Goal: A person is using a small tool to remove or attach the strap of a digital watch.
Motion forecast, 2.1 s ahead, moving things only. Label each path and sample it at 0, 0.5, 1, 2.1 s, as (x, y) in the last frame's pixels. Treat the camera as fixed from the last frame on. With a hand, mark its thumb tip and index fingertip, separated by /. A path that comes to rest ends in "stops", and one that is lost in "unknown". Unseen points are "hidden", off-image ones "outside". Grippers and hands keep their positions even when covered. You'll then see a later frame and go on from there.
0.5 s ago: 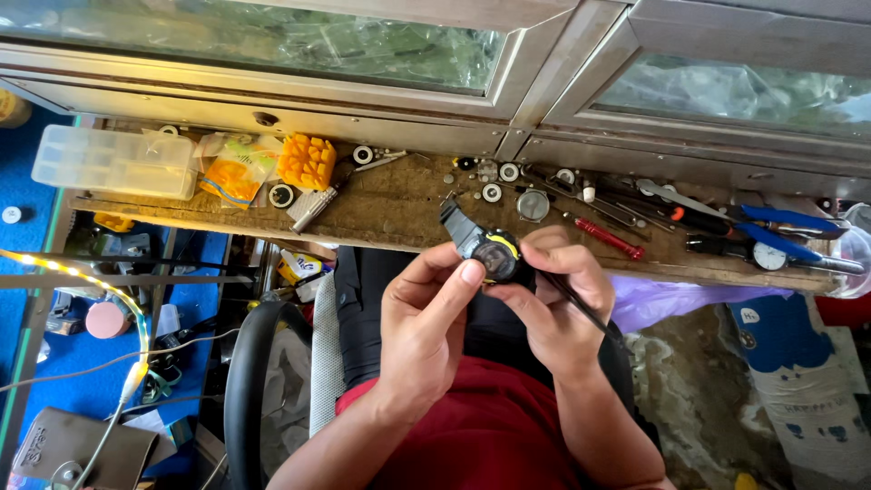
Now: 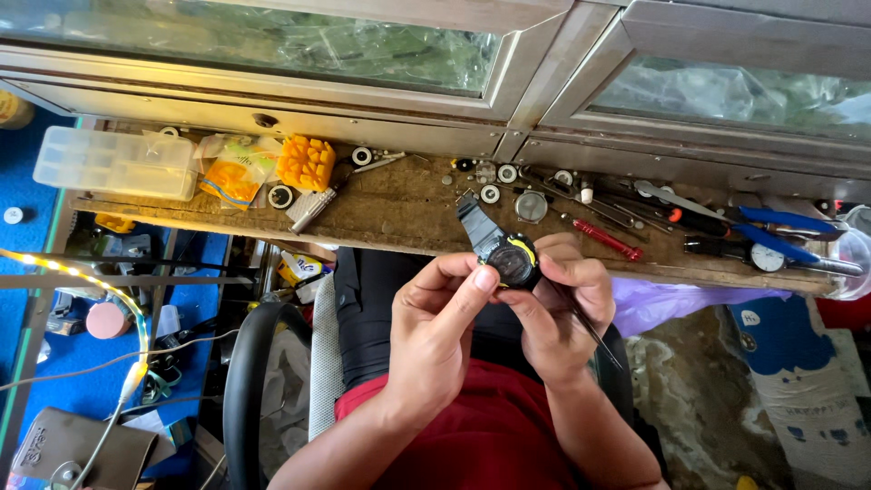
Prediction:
black and yellow digital watch: (510, 261) (514, 265) (500, 263) (485, 258)
thin dark tweezers: (582, 321) (585, 322) (559, 313) (593, 303)
left hand: (488, 278)/(488, 271) (492, 279)/(491, 258) (483, 271)/(491, 256) (472, 265)/(477, 251)
right hand: (510, 293)/(547, 274) (506, 295)/(555, 266) (498, 293)/(538, 248) (578, 277)/(571, 243)

